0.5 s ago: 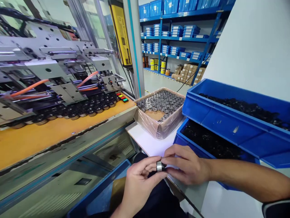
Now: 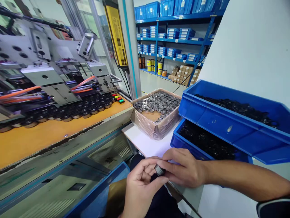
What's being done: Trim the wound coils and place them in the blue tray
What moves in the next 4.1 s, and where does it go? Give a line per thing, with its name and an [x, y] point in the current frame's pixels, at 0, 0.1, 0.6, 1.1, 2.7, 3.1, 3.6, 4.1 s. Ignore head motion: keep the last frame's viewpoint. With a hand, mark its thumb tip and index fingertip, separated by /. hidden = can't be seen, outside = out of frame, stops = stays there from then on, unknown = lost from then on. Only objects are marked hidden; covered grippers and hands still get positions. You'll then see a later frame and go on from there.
silver metal stator core: hidden hidden hidden hidden hidden hidden [139, 167] [157, 168]
black plastic end cap: hidden hidden hidden hidden hidden hidden [172, 138] [162, 168]
left hand: [168, 177]/[161, 162] [164, 175]/[160, 164] [165, 172]/[159, 162] [160, 172]/[158, 168] [155, 112]/[153, 110] [159, 112]/[156, 112] [140, 175]/[140, 163] [162, 175]/[160, 160]
right hand: [166, 175]/[159, 164] [166, 173]/[158, 168] [166, 170]/[159, 166] [166, 171]/[161, 166] [189, 143]/[188, 146] [186, 139]/[183, 140] [177, 143]/[173, 139] [164, 173]/[158, 167]

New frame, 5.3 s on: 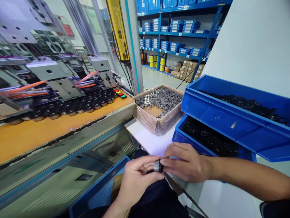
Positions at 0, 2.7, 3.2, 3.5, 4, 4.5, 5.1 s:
silver metal stator core: [157, 166] [138, 171] [137, 171] [135, 168] [145, 169] [151, 166] [134, 187]
black plastic end cap: [161, 166] [135, 172] [135, 172] [133, 169] hidden hidden hidden
black plastic end cap: hidden hidden hidden hidden [155, 169] [156, 165] [139, 187]
left hand: [164, 177]/[160, 158] [139, 192]/[149, 154] [137, 195]/[148, 153] [140, 185]/[145, 156] [153, 178]/[150, 163] [161, 172]/[153, 158] [146, 198]/[138, 175]

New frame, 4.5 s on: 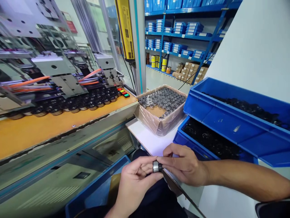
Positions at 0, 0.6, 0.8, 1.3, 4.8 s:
silver metal stator core: [156, 167] [140, 188] outside hidden hidden
black plastic end cap: [160, 167] [145, 188] outside hidden hidden
left hand: [166, 173]/[157, 159] [151, 200]/[144, 176] outside/[115, 214] unknown
right hand: [165, 165]/[157, 164] [151, 191]/[144, 183] outside unknown

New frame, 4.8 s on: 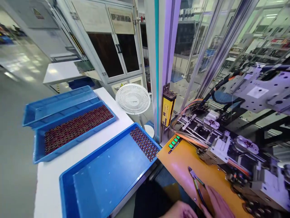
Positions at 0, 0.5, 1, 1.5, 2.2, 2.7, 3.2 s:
black and green wire cutters: [197, 183] [207, 201] [261, 211] outside [245, 110] [243, 110] [251, 108]
left hand: [200, 216]/outside [202, 193]/[205, 184] [219, 211]/[212, 182] [195, 170]/[195, 168] [192, 169]/[194, 167] stops
right hand: [203, 203]/[205, 186] [204, 208]/[202, 185] [249, 209]/[218, 198] [277, 134]/[261, 139] [219, 118]/[226, 123] [220, 119]/[224, 122] [228, 116]/[231, 120]

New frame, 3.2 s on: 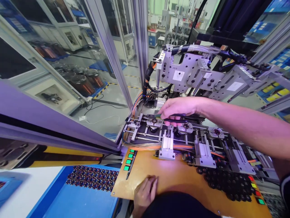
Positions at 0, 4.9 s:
left hand: [155, 180]/[157, 178] [185, 197]/[181, 192]

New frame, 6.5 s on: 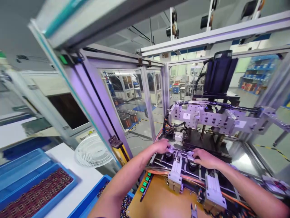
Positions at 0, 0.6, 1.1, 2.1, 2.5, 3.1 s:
copper-wound stator coil: [170, 149] [166, 178] [171, 196] [175, 195] [174, 198] [179, 202]
copper-wound stator coil: [192, 156] [175, 217] [179, 215] [180, 206] [180, 206] hidden
left hand: [172, 149]/[172, 146] [164, 184]/[164, 184] [168, 203]/[167, 195] [174, 205]/[170, 185] [172, 208]/[168, 190] [181, 214]/[173, 195]
right hand: [194, 159]/[194, 161] outside [178, 216]/outside [185, 207]/[182, 204] [185, 202]/[185, 201] [183, 201]/[180, 204]

